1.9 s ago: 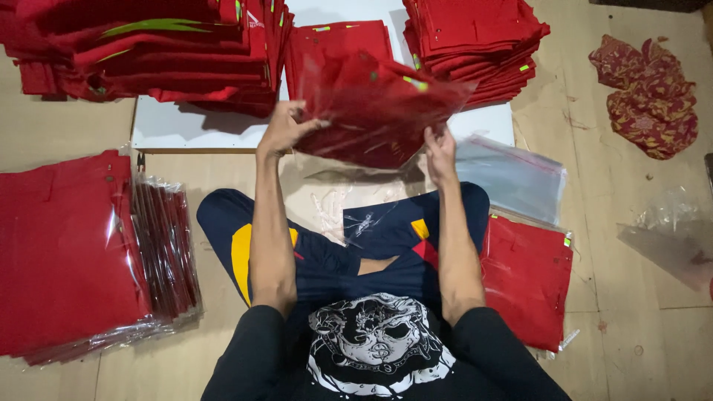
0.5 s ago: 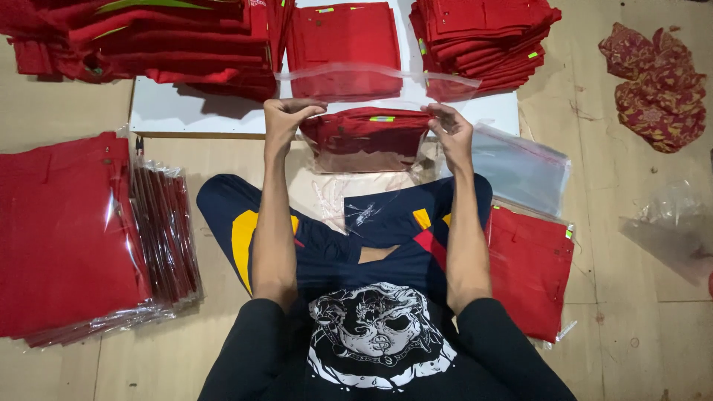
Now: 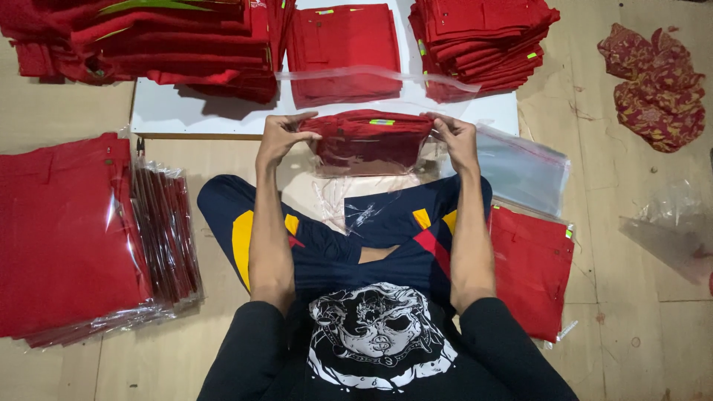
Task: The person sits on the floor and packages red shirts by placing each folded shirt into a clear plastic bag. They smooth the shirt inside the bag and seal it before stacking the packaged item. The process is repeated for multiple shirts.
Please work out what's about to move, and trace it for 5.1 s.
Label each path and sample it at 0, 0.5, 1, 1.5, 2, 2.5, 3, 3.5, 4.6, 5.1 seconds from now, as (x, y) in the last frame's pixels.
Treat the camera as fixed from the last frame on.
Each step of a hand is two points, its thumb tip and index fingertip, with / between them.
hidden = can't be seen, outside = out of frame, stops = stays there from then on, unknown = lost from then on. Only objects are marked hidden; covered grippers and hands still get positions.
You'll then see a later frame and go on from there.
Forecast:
folded red garment in clear plastic bag: (369, 138) (369, 113) (355, 146) (355, 143) (356, 144) (357, 150) (354, 155) (356, 154) (357, 99) (356, 104)
left hand: (324, 137)/(316, 118) (320, 102)/(303, 111) (307, 179)/(315, 170) (309, 185)/(307, 158) (317, 191)/(318, 166) (315, 202)/(318, 191) (310, 213)/(315, 202) (322, 179)/(297, 169) (317, 165)/(308, 150) (318, 182)/(314, 173)
right hand: (431, 118)/(430, 111) (444, 90)/(436, 86) (418, 174)/(417, 171) (407, 178)/(407, 161) (414, 190)/(407, 179) (429, 190)/(420, 181) (418, 196)/(410, 191) (400, 177)/(416, 166) (400, 164)/(418, 147) (376, 167)/(373, 165)

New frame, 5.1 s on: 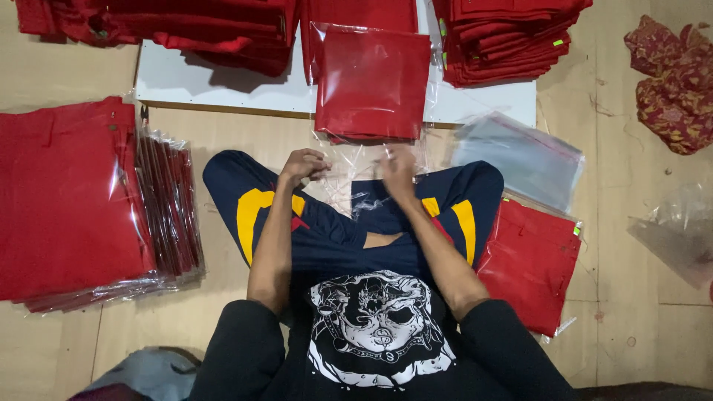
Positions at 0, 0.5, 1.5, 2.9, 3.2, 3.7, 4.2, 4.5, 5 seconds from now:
thin adhesive backing strip: hidden hidden hidden (321, 175) (336, 184) (388, 181) (429, 163) (444, 155) (478, 171)
left hand: (327, 165)/(323, 156) (318, 164)/(316, 151) (316, 164)/(310, 145) (318, 169)/(309, 139) (317, 167)/(300, 135) stops
right hand: (388, 154)/(385, 151) (319, 176)/(317, 168) (318, 177)/(316, 171) (318, 178)/(320, 178) (341, 195)/(345, 192) (390, 185)/(389, 179) (442, 161)/(444, 171) (440, 162)/(449, 158) (480, 168)/(504, 159)

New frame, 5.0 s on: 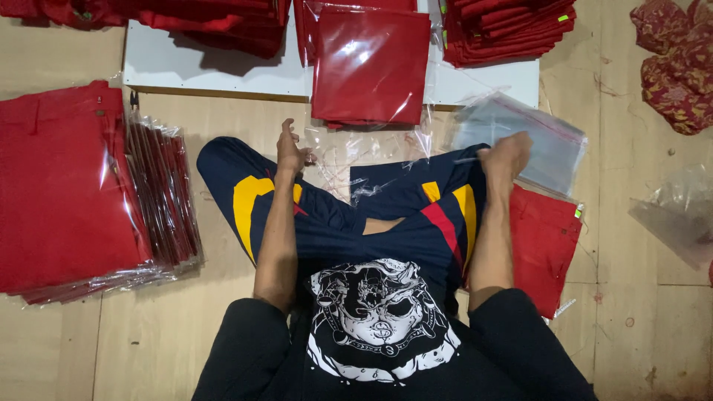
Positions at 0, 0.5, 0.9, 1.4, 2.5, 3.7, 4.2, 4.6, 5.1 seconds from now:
thin adhesive backing strip: (479, 154) (492, 105) (479, 99) hidden hidden hidden hidden hidden hidden
left hand: (312, 150)/(291, 119) (313, 154)/(313, 142) (316, 153)/(316, 146) (314, 153)/(317, 147) (310, 158)/(314, 146) (313, 146)/(317, 143) (308, 129)/(314, 128) (306, 130)/(311, 123) (309, 131)/(312, 115)
right hand: (481, 150)/(506, 140) (494, 117)/(510, 107) (466, 122)/(468, 116) (391, 167)/(398, 162) (401, 163)/(398, 158) (430, 144)/(430, 133) (432, 139)/(424, 129) (428, 135)/(424, 124) (432, 133)/(426, 120)

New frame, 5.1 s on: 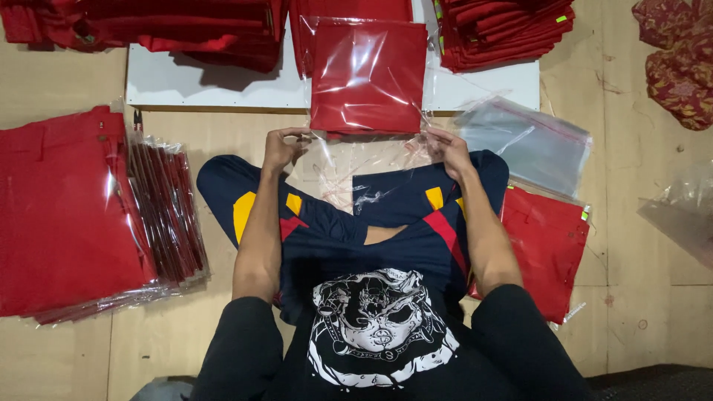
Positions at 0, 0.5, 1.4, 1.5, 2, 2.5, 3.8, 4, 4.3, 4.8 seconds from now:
folded red garment in clear plastic bag: (368, 79) (370, 81) (373, 81) (373, 81) (374, 81) (374, 82) (375, 80) (370, 70) stops
left hand: (308, 144)/(311, 128) (316, 146)/(317, 141) (311, 141)/(312, 134) (311, 141)/(312, 133) (309, 139)/(313, 133) (317, 133)/(318, 131) (325, 126)/(321, 128) (317, 119)/(314, 118) (310, 106)/(312, 108) (308, 104)/(311, 108)
right hand: (433, 140)/(426, 128) (431, 137)/(428, 136) (435, 133)/(431, 131) (435, 133)/(431, 129) (437, 133)/(434, 129) (439, 126)/(439, 121) (441, 116)/(442, 124) (442, 107)/(442, 115) (438, 102)/(436, 104) (436, 107)/(430, 108)

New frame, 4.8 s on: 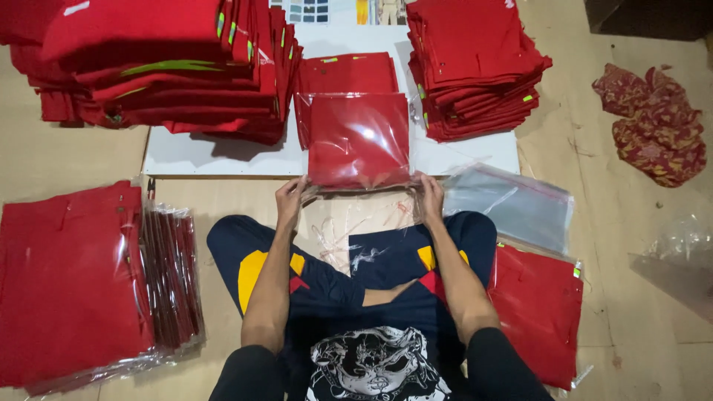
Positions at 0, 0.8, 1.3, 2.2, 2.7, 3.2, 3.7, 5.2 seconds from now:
folded red garment in clear plastic bag: (359, 141) (361, 139) (361, 141) (361, 141) (361, 145) (362, 151) (363, 153) (360, 175)
left hand: (306, 174)/(308, 177) (304, 171)/(310, 173) (305, 172)/(305, 171) (306, 171)/(303, 171) (308, 170)/(299, 166) (306, 174)/(305, 172) (314, 169)/(311, 175) (322, 189)/(321, 185)
right hand: (423, 173)/(417, 173) (423, 172)/(418, 168) (421, 171)/(420, 169) (418, 171)/(425, 168) (421, 169)/(420, 170) (419, 167)/(422, 169) (420, 170)/(422, 171) (413, 182)/(409, 191)

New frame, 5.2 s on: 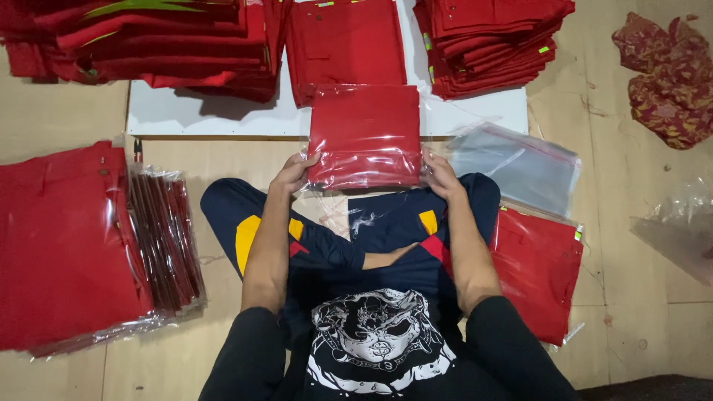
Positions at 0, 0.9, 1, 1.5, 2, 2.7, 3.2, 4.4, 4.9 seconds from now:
left hand: (325, 152)/(323, 148) (311, 142)/(320, 148) (310, 141)/(320, 146) (316, 142)/(326, 143) (317, 143)/(326, 144) (316, 142)/(325, 148) (323, 149)/(326, 148) (295, 139)/(302, 139) (346, 138)/(339, 112)
right hand: (420, 146)/(416, 156) (419, 149)/(418, 148) (424, 146)/(420, 145) (430, 156)/(440, 145) (433, 148)/(436, 146) (425, 145)/(426, 147) (426, 148)/(424, 150) (409, 148)/(422, 132) (374, 143)/(383, 116)

